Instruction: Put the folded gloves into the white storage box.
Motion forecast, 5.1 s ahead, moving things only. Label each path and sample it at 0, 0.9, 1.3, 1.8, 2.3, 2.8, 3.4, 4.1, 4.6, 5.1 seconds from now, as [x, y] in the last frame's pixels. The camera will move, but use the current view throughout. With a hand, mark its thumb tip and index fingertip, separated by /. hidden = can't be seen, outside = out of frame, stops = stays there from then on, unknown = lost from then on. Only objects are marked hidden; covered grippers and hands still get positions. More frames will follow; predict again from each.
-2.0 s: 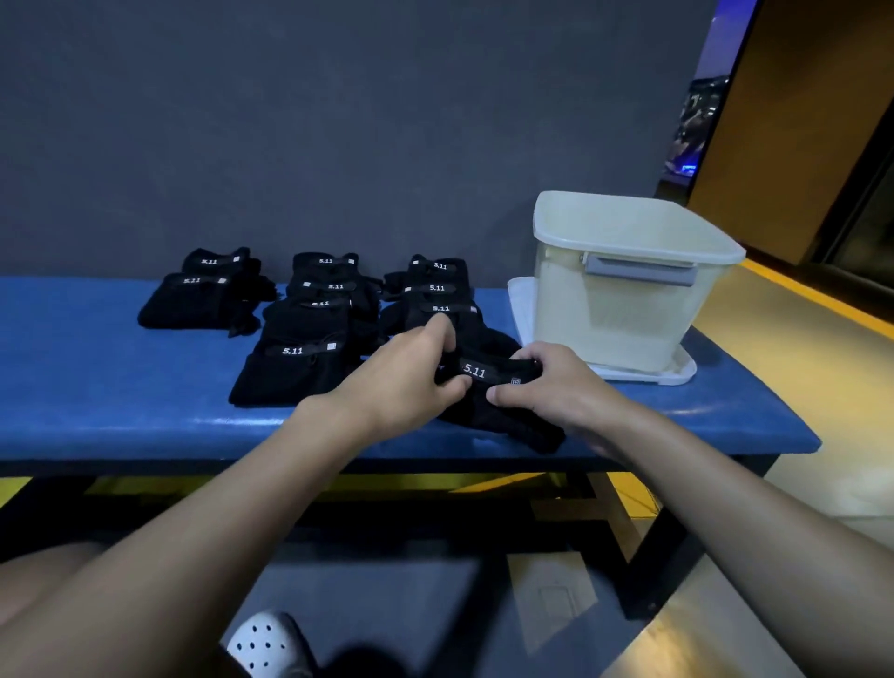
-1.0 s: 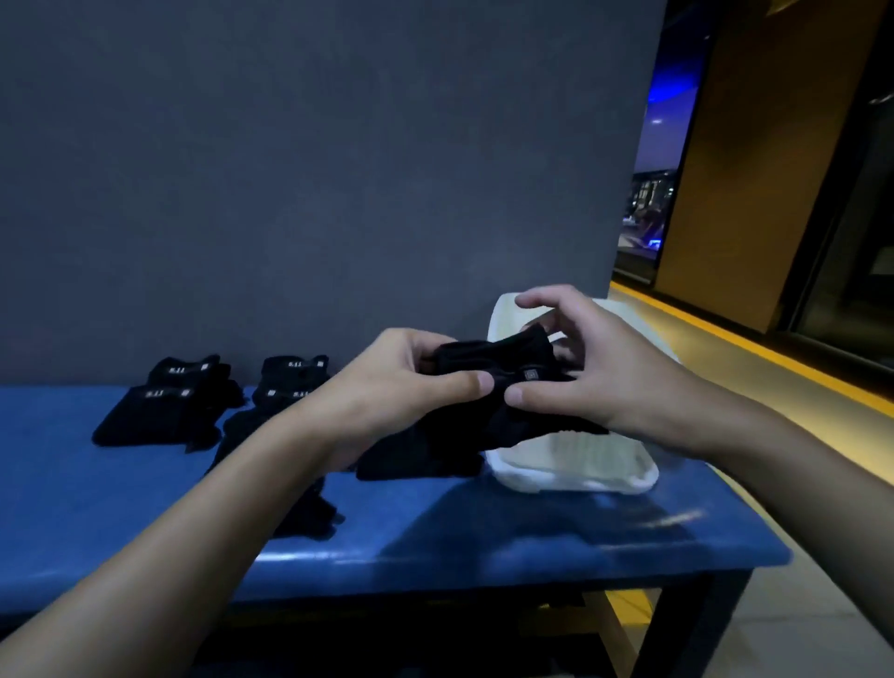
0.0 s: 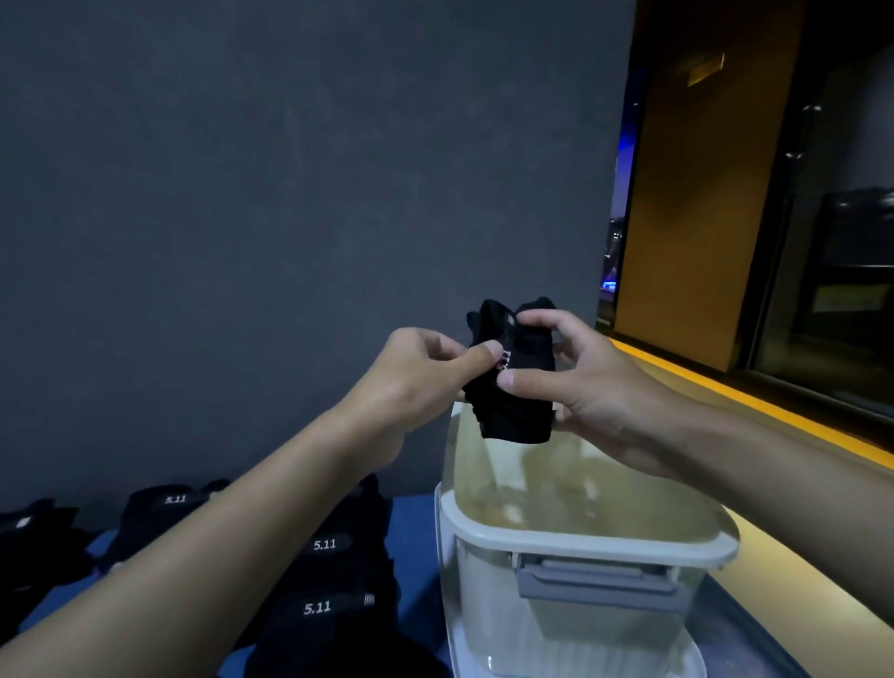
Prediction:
folded black 5.11 gloves: [513, 375] [500, 487] [504, 503] [504, 503] [502, 502] stops
folded black 5.11 gloves: [324, 637] [324, 637] [324, 637] [324, 637] [324, 637] [324, 637] [324, 637] [324, 637] outside outside
left hand: [494, 339]/[478, 370] [458, 438]/[467, 415] [459, 438]/[468, 414] [460, 437]/[469, 418] [458, 437]/[471, 419] [442, 438]/[459, 422] [273, 560]/[284, 532] [288, 648]/[303, 600] [292, 661]/[306, 603] [297, 650]/[314, 583]
right hand: [500, 381]/[507, 322] [489, 504]/[487, 460] [498, 519]/[489, 475] [498, 520]/[500, 439] [497, 517]/[504, 455] [502, 485]/[501, 423] [269, 577]/[280, 518] [297, 663]/[347, 582] outside/[350, 597] outside/[305, 581]

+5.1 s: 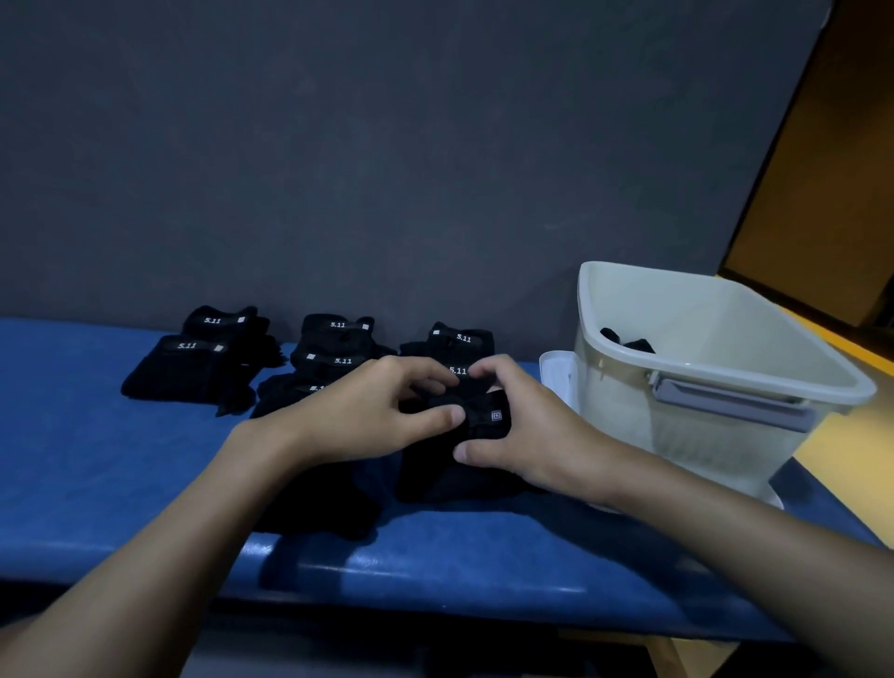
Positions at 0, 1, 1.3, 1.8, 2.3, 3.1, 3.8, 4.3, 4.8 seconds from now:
folded black 5.11 gloves: [455, 440] [466, 320] [552, 195] [727, 260] [681, 341] [663, 380] [681, 370] [694, 354] [694, 354]
left hand: [461, 411]/[467, 378] [447, 285]/[453, 300] [506, 172]/[502, 177] [684, 246]/[682, 241] [629, 270]/[628, 289] [618, 275]/[620, 297] [614, 291]/[618, 304] stops
right hand: [448, 447]/[462, 374] [483, 321]/[518, 201] [577, 226]/[637, 149] [691, 259]/[723, 209] [648, 341]/[671, 308] [641, 380]/[656, 332] [657, 402]/[645, 357] [610, 383]/[589, 335] [615, 367]/[599, 313]

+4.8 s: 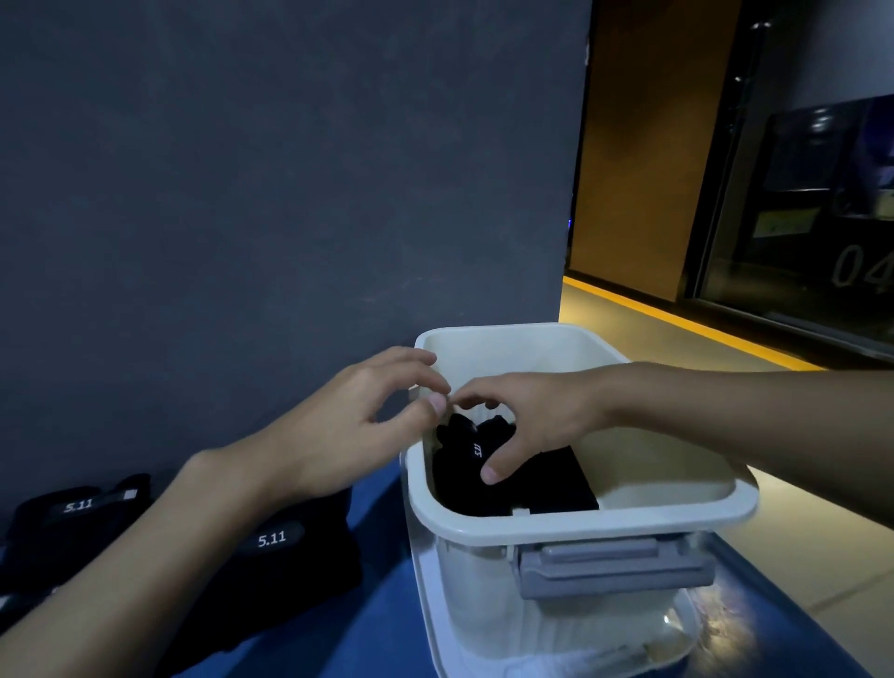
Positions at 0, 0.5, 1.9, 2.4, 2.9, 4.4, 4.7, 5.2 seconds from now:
folded black 5.11 gloves: outside outside hidden hidden [513, 324] [482, 492] [480, 490] [501, 492]
left hand: [439, 396]/[456, 395] [185, 490]/[216, 480] outside outside [454, 233]/[433, 171] [438, 423]/[458, 413] [439, 422]/[459, 412] [440, 425]/[461, 405]
right hand: [477, 471]/[449, 394] [335, 414]/[328, 381] outside outside/[107, 431] [512, 283]/[481, 246] [490, 524]/[484, 501] [480, 509]/[472, 456] [485, 500]/[448, 460]

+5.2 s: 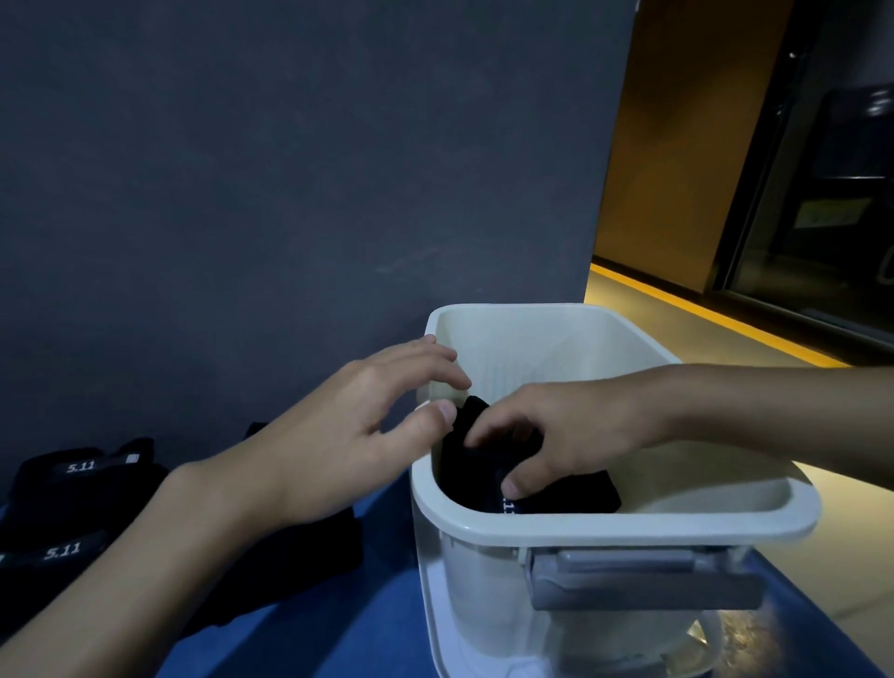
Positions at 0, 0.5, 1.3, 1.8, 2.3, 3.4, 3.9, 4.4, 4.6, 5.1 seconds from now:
folded black 5.11 gloves: outside outside outside outside outside outside outside [423, 295] [553, 286] [600, 373]
left hand: [450, 405]/[474, 385] [450, 401]/[476, 390] [453, 403]/[476, 387] [255, 406]/[284, 388] outside outside outside [401, 184]/[365, 114] [513, 237]/[471, 179] [569, 322]/[550, 264]
right hand: [495, 488]/[457, 443] [483, 485]/[453, 433] [477, 461]/[463, 423] [398, 357]/[392, 346] [31, 659]/[61, 591] outside outside [441, 273]/[423, 190] [570, 277]/[549, 207] [614, 342]/[572, 295]

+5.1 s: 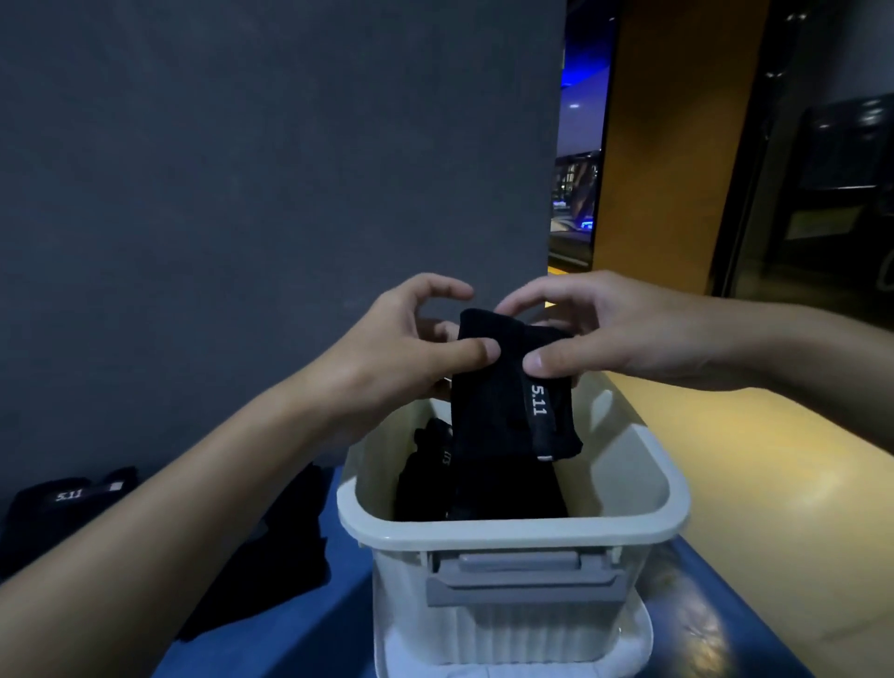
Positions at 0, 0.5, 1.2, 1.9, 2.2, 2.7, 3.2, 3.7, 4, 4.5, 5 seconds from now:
folded black 5.11 gloves: [511, 396] [547, 475] [533, 510] [529, 508] [531, 507] [534, 497] [527, 491] stops
folded black 5.11 gloves: [265, 566] [265, 566] [265, 566] [265, 566] [265, 566] [265, 566] [265, 566] [265, 566] [232, 567] [224, 638] [211, 669]
left hand: [489, 350]/[477, 298] [438, 376]/[449, 383] [427, 387]/[447, 385] [413, 402]/[437, 404] [410, 411]/[431, 409] [412, 414]/[434, 413] [330, 391]/[344, 398] [83, 576]/[123, 559] [112, 600]/[154, 547] [160, 629]/[172, 550] [167, 651]/[173, 609]
right hand: [526, 368]/[492, 326] [553, 448]/[517, 426] [532, 496]/[511, 471] [544, 505]/[480, 463] [548, 503]/[486, 463] [552, 505]/[488, 467] [445, 424]/[424, 396] [114, 529]/[130, 498] [215, 554]/[256, 491] [197, 632]/[262, 575] outside/[221, 632]

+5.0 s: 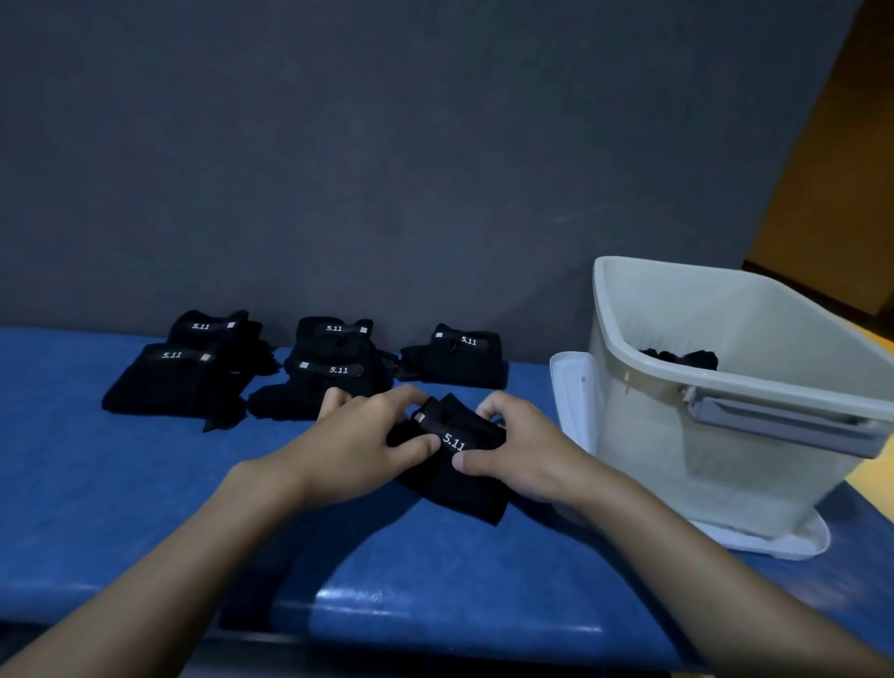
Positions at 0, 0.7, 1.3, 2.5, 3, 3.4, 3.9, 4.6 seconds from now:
folded black 5.11 gloves: [454, 456] [459, 390] [597, 278] [678, 308] [635, 344] stops
left hand: [441, 429]/[437, 407] [433, 366]/[428, 320] [594, 234]/[612, 134] [635, 274]/[629, 280] [622, 292]/[622, 276] [622, 291]/[616, 279] [620, 291]/[615, 279] [585, 289]/[597, 278]
right hand: [449, 456]/[472, 430] [459, 398]/[492, 369] [619, 245]/[588, 203] [674, 290]/[689, 276] [633, 336]/[642, 325] [615, 334]/[610, 310] [618, 365]/[614, 314] [616, 332]/[611, 286]

